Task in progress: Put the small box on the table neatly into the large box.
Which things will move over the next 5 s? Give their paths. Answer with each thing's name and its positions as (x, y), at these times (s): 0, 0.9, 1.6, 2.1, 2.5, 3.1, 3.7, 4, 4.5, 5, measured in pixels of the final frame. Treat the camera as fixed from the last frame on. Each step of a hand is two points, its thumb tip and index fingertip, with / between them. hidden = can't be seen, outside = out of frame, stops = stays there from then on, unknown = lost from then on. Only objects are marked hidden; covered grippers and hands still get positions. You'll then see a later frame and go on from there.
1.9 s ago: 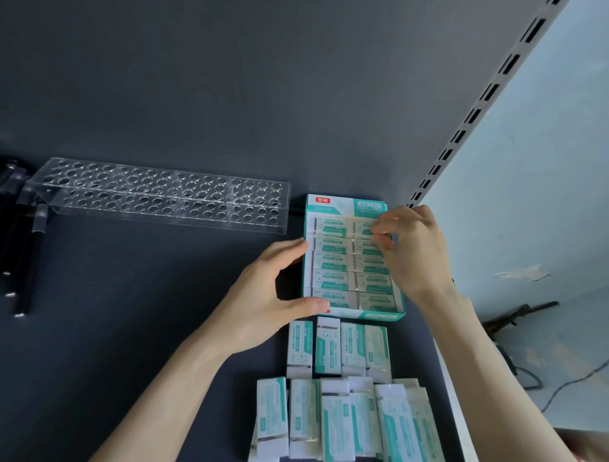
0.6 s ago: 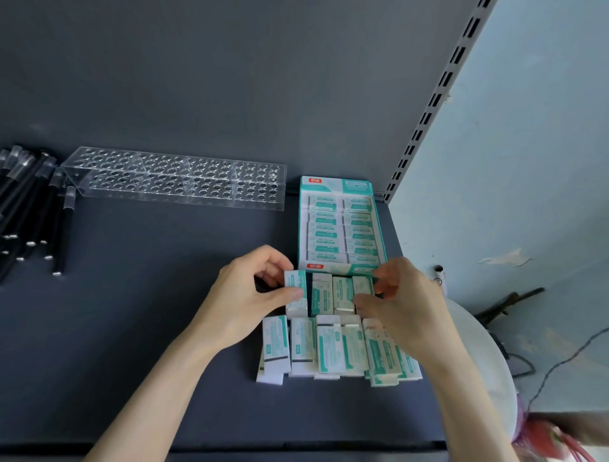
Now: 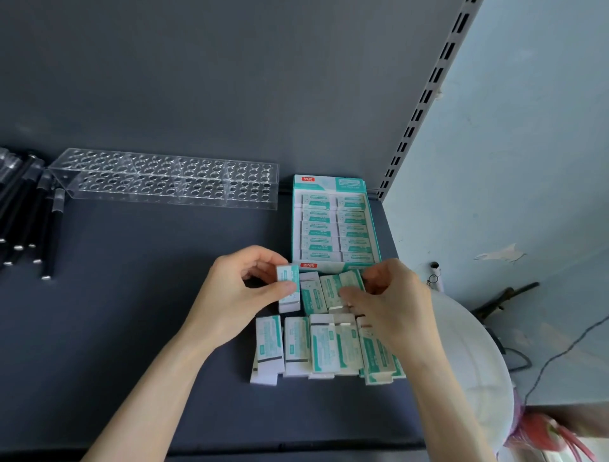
small white and teal eraser box: (288, 288) (279, 220) (271, 234) (282, 220) (300, 228) (354, 218) stops
small white and teal eraser box: (351, 286) (323, 219) (316, 214) stops
small white and teal eraser box: (312, 293) (312, 293) (312, 293) (312, 293) (312, 293) (312, 293) (312, 293) (312, 293) (290, 292) (274, 268)
small white and teal eraser box: (332, 292) (332, 292) (332, 292) (332, 292) (332, 292) (332, 292) (332, 292) (332, 292) (324, 291) (323, 267)
left hand: (293, 286)/(291, 268) (308, 225)/(308, 211) (277, 215)/(286, 211) (283, 218)/(284, 211) (298, 225)/(297, 212) (317, 259)/(299, 207) (319, 258)/(300, 208) (321, 277)/(286, 251) (304, 293)/(292, 270) (285, 262)/(287, 245)
right hand: (345, 284)/(363, 276) (331, 226)/(334, 212) (321, 215)/(322, 210) (321, 214)/(317, 201) (315, 231)/(309, 210) (365, 220)/(359, 212) (358, 215)/(355, 209) (338, 271)/(350, 286) (318, 283)/(331, 292) (316, 267)/(314, 235)

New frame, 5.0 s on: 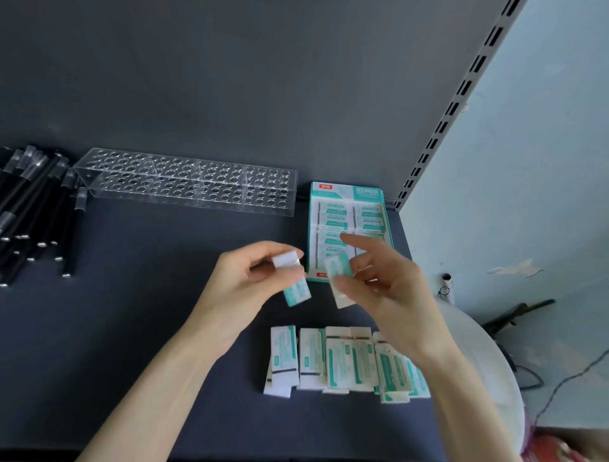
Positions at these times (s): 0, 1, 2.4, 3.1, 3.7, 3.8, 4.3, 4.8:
small white and teal eraser box: (291, 278) (291, 237) (373, 235) stops
small white and teal eraser box: (341, 279) (334, 237) stops
small white and teal eraser box: (339, 357) (339, 357) (339, 357) (339, 357) (339, 357) (339, 357) (341, 356) (338, 344)
small white and teal eraser box: (392, 365) (392, 365) (392, 365) (392, 365) (392, 365) (392, 365) (388, 359) (405, 341)
left hand: (303, 272)/(305, 255) (301, 227)/(306, 219) (342, 273)/(324, 212) (338, 271)/(321, 218) (339, 288)/(329, 264) (353, 326)/(345, 298) (385, 391)/(340, 316) (348, 339)/(358, 336)
right hand: (334, 279)/(333, 246) (339, 230)/(347, 231) (387, 228)/(388, 229) (371, 233)/(367, 230) (385, 281)/(381, 285) (391, 309)/(387, 311) (386, 373)/(383, 326) (404, 349)/(407, 326)

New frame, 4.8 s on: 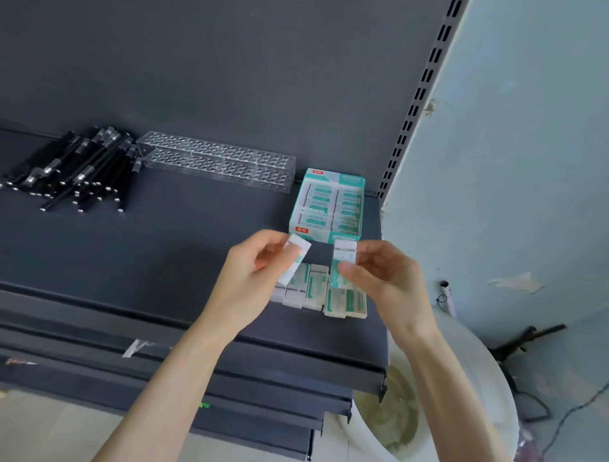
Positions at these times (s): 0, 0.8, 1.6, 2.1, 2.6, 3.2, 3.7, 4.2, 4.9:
small white and teal eraser box: (293, 258) (277, 192) (282, 199) (298, 201) (303, 208) (341, 208) (343, 222) (345, 219) (335, 209)
small white and teal eraser box: (344, 263) (317, 210) (317, 220) hidden hidden (318, 222) stops
left hand: (296, 246)/(303, 245) (289, 185)/(290, 199) (278, 189)/(293, 196) (299, 211)/(301, 194) (304, 217)/(312, 183) (305, 213)/(302, 196) (307, 221)/(303, 189) (307, 222)/(304, 192) (284, 275)/(288, 262)
right hand: (338, 263)/(344, 250) (318, 206)/(327, 206) (315, 204)/(327, 207) (314, 192)/(315, 194) (315, 190)/(312, 192) (348, 204)/(345, 202) (344, 213)/(348, 212) (342, 215)/(343, 209) (305, 280)/(309, 262)

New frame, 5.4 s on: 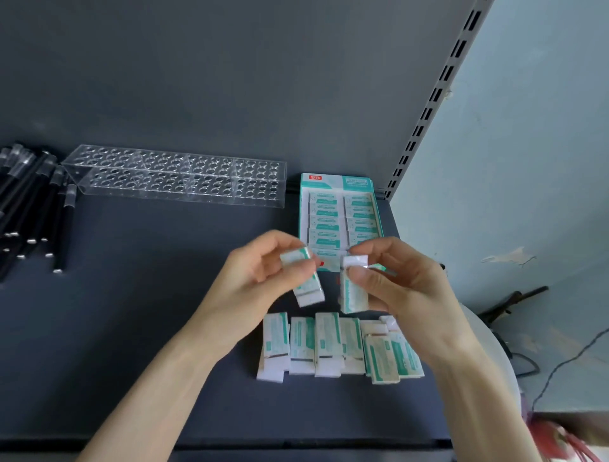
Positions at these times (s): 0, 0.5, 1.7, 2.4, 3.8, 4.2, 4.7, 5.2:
small white and teal eraser box: (303, 276) (279, 233) (267, 243) (279, 240) (326, 244) (367, 239) (364, 249) (366, 253)
small white and teal eraser box: (355, 284) (337, 243) (321, 249) (321, 250) hidden (325, 250) stops
left hand: (321, 269)/(317, 260) (316, 232)/(298, 229) (281, 217)/(283, 225) (280, 222)/(294, 213) (311, 228)/(320, 223) (318, 247)/(312, 217) (317, 251)/(309, 221) (304, 318)/(292, 284)
right hand: (350, 273)/(347, 260) (334, 236)/(335, 225) (332, 253)/(327, 250) (327, 250)/(317, 248) (333, 243)/(324, 241) (368, 253)/(362, 243) (369, 255)/(351, 254) (333, 322)/(329, 292)

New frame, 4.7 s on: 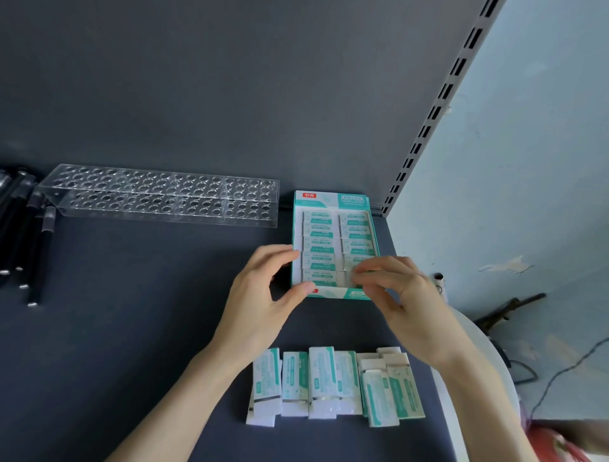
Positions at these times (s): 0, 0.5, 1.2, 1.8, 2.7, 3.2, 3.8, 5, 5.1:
small white and teal eraser box: (267, 381) (267, 381) (259, 305) (272, 216) (290, 216) (312, 226) (357, 218) stops
small white and teal eraser box: (324, 379) (324, 379) (335, 301) (323, 222) (322, 215) stops
small white and teal eraser box: (379, 392) (379, 392) (379, 392) (379, 392) (379, 392) (379, 392) (379, 392) (370, 380) (367, 378)
small white and teal eraser box: (404, 387) (404, 387) (404, 387) (404, 387) (404, 387) (404, 387) (404, 387) (397, 375) (398, 378)
left hand: (311, 279)/(302, 246) (296, 362)/(284, 319) (278, 288)/(287, 293) (304, 218)/(289, 214) (287, 223)/(285, 208) (303, 236)/(307, 213) (327, 288)/(305, 213) (414, 436)/(373, 344) (406, 432)/(374, 355)
right hand: (366, 282)/(346, 280) (328, 361)/(323, 326) (344, 299)/(343, 278) (325, 223)/(329, 219) (324, 217)/(312, 211) (326, 222)/(327, 219) (368, 222)/(362, 218) (398, 400)/(392, 350) (400, 403)/(398, 358)

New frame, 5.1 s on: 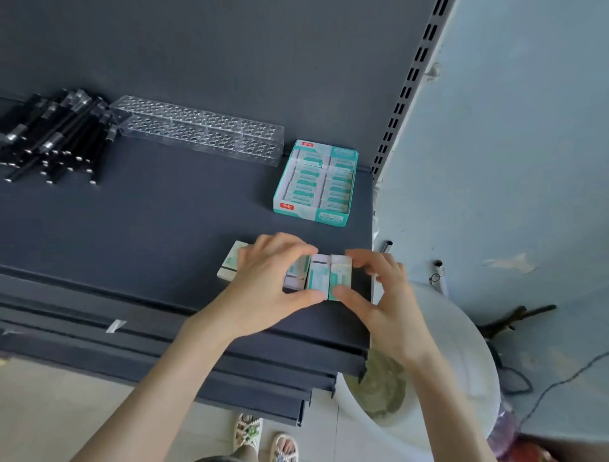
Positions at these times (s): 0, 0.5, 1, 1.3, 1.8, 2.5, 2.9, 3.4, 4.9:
small white and teal eraser box: (319, 275) (280, 247) (260, 176) (266, 162) (271, 166) (296, 165) (342, 174) (343, 175) (321, 154)
small white and teal eraser box: (341, 275) (335, 247) (300, 188) (311, 166) (311, 170) (303, 159) stops
small white and teal eraser box: (262, 266) (262, 266) (262, 266) (262, 266) (262, 266) (262, 266) (262, 266) (262, 266) (266, 164)
small white and teal eraser box: (301, 273) (301, 273) (301, 273) (301, 273) (301, 273) (301, 273) (301, 273) (301, 273) (300, 167)
left hand: (328, 292)/(322, 249) (285, 229)/(293, 234) (280, 174)/(278, 177) (267, 154)/(275, 153) (273, 153)/(274, 152) (281, 161)/(285, 146) (297, 202)/(296, 153) (297, 202)/(297, 157) (284, 158)/(275, 162)
right hand: (335, 287)/(341, 255) (342, 248)/(330, 237) (305, 187)/(316, 184) (322, 159)/(321, 172) (311, 157)/(319, 166) (300, 166)/(302, 162) (347, 174)/(346, 167) (343, 170)/(344, 166) (302, 163)/(300, 161)

